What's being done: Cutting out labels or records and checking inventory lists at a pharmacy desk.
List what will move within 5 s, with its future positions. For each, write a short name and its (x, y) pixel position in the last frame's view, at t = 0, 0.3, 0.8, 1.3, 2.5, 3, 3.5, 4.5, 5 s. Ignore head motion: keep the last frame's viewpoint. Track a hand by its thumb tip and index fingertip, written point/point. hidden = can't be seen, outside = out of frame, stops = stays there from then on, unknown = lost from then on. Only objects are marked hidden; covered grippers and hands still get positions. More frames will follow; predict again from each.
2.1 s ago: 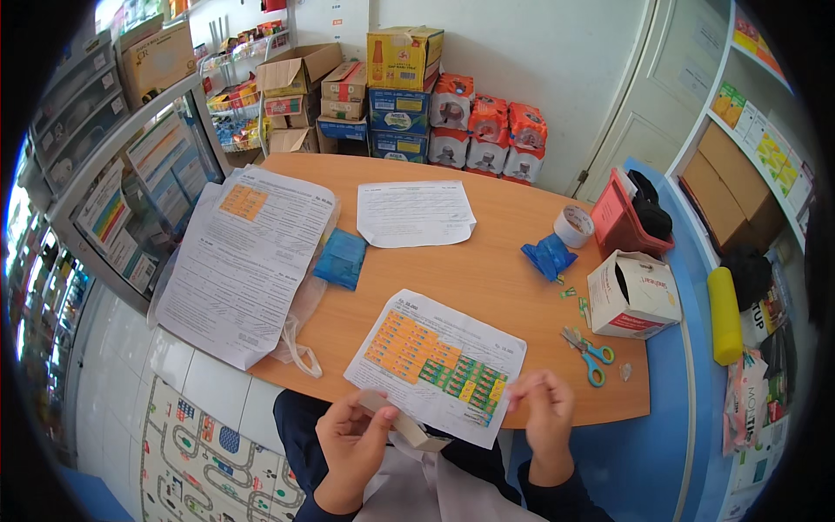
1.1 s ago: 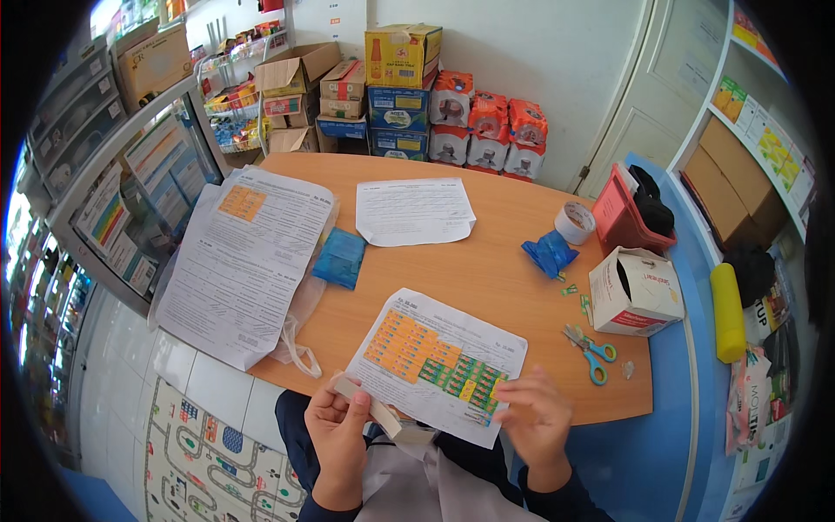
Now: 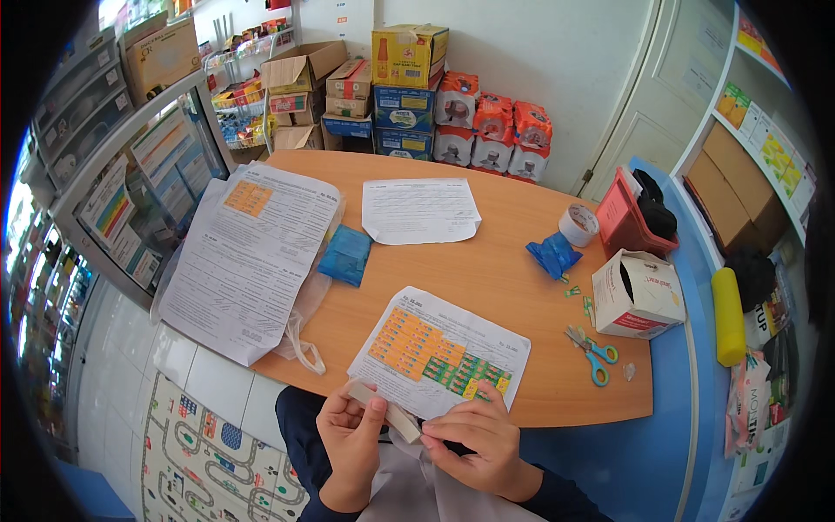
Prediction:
left hand: (377, 399)/(369, 385) (385, 399)/(374, 387) (369, 393)/(358, 382) (365, 394)/(354, 381) (367, 396)/(356, 386) (368, 394)/(357, 381) (368, 392)/(356, 380) (360, 393)/(351, 377) (339, 391)/(366, 386)
right hand: (428, 439)/(431, 433) (449, 427)/(450, 423) (512, 388)/(523, 388) (559, 377)/(546, 398) (540, 386)/(532, 389) (554, 378)/(545, 384) (556, 368)/(553, 370) (429, 438)/(429, 433) (450, 412)/(454, 405)

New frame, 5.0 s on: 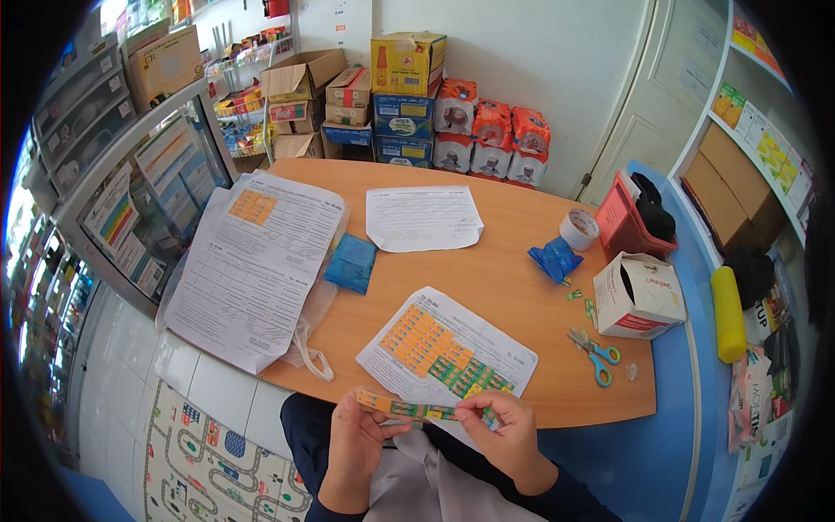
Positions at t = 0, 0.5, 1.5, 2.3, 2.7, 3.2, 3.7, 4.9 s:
narrow strip of joined labels: (417, 410) (455, 375) (450, 389) (425, 405) (425, 415) (427, 419) (427, 421) (444, 424)
left hand: (349, 397)/(375, 391) (421, 377)/(417, 370) (403, 388)/(401, 389) (387, 415)/(427, 371) (436, 420)/(438, 401) (447, 424)/(390, 373) (449, 425)/(404, 383) (454, 433)/(417, 382)
right hand: (459, 415)/(462, 408) (506, 381)/(507, 370) (511, 382)/(500, 370) (485, 414)/(482, 408) (483, 419)/(478, 413) (467, 423)/(462, 409) (466, 417)/(466, 412) (477, 405)/(481, 403)

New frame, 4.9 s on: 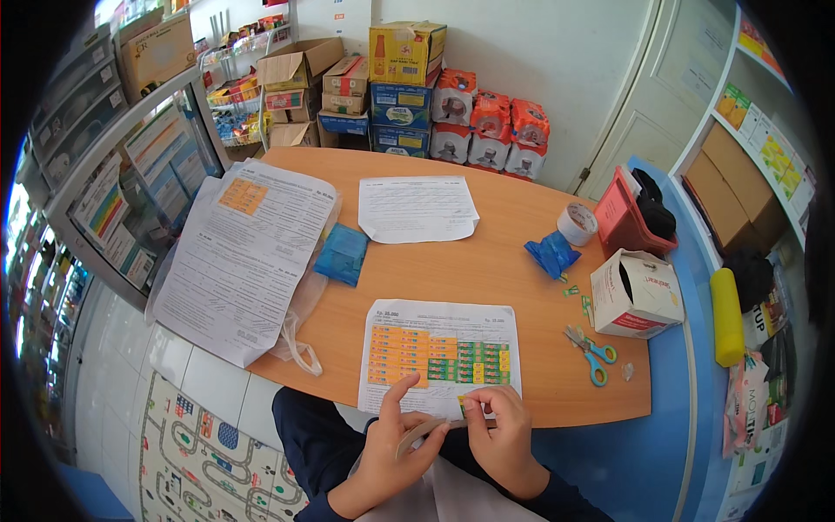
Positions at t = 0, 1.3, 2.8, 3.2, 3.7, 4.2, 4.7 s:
narrow strip of joined labels: (433, 423) (430, 424) (422, 422) (423, 424) (420, 427) (406, 423) (455, 404)
left hand: (444, 432)/(407, 379) (432, 423)/(389, 373) (430, 425)/(378, 362) (431, 428)/(379, 368) (427, 431)/(379, 374) (417, 425)/(373, 370) (418, 422)/(422, 357)
right hand: (468, 403)/(471, 402) (496, 404)/(499, 397) (464, 430)/(459, 423) (463, 432)/(459, 424) (457, 436)/(460, 422) (451, 433)/(463, 381) (514, 417)/(514, 414)

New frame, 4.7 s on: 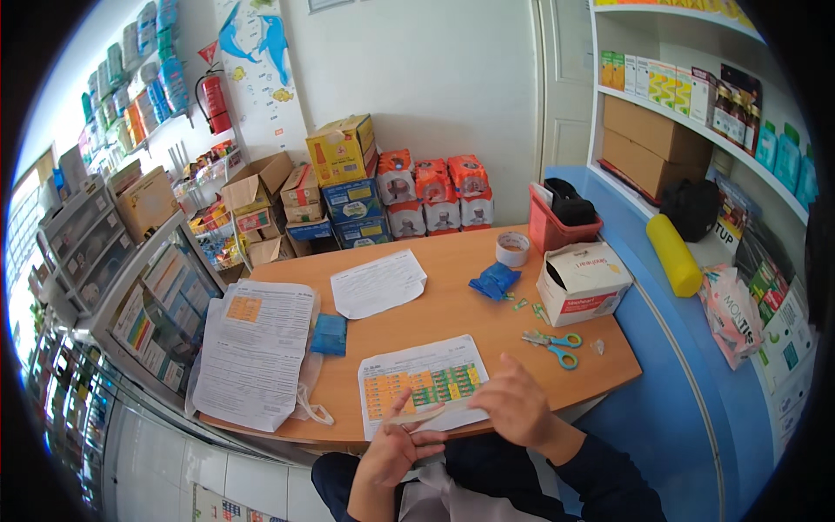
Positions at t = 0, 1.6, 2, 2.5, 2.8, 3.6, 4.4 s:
narrow strip of joined labels: (432, 412) (439, 349) (434, 370) stops
left hand: (406, 432)/(406, 391) (411, 350)/(409, 349) (410, 377)/(401, 372) (413, 379)/(396, 363) stops
right hand: (478, 408)/(474, 404) (472, 337)/(480, 342) (469, 359)/(484, 358) (471, 363)/(485, 362) stops

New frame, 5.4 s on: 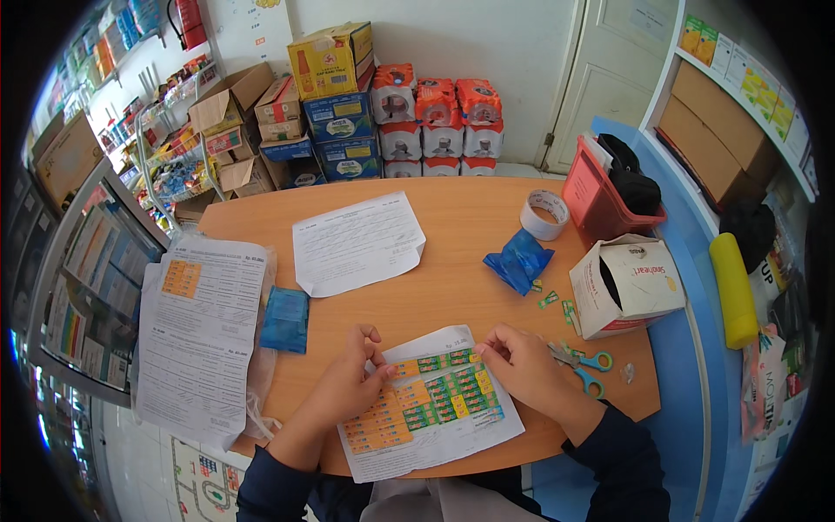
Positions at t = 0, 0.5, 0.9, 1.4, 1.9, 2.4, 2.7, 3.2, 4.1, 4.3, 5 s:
left hand: (392, 369)/(375, 341) (393, 382)/(370, 348) (393, 383)/(369, 350) (391, 381)/(369, 351) (394, 382)/(372, 352) (395, 384)/(373, 352) (395, 385)/(374, 355) (393, 384)/(369, 354) (381, 399)/(363, 363) (402, 410)/(389, 373) (415, 420)/(419, 377)
right hand: (478, 349)/(492, 352) (474, 351)/(489, 348) (468, 348)/(483, 345) (467, 347)/(484, 345) (468, 351)/(484, 348) (469, 357)/(486, 353) (467, 358)/(485, 354) (470, 354)/(495, 341) (468, 354)/(496, 341) (470, 355)/(495, 343) (439, 372)/(473, 318)

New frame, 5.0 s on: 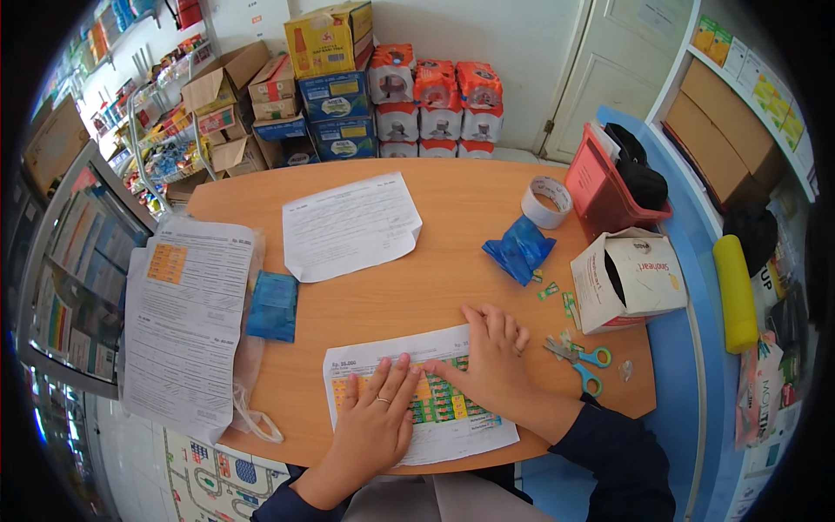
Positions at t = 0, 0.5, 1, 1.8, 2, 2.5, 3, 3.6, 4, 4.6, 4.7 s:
left hand: (407, 414)/(412, 369) (408, 417)/(396, 372) (403, 417)/(375, 367) (437, 436)/(449, 405) (437, 440)/(453, 414) (438, 448)/(450, 417) (437, 444)/(452, 416) (440, 442)/(419, 406) (441, 442)/(420, 406) unknown
right hand: (433, 363)/(470, 308) (475, 352)/(489, 317) (500, 340)/(504, 315) (472, 345)/(494, 307) (463, 346)/(488, 304) (470, 346)/(487, 300) (467, 365)/(484, 303) (466, 388)/(477, 311) (465, 396)/(470, 318) (464, 412)/(456, 337) (464, 414)/(453, 340)

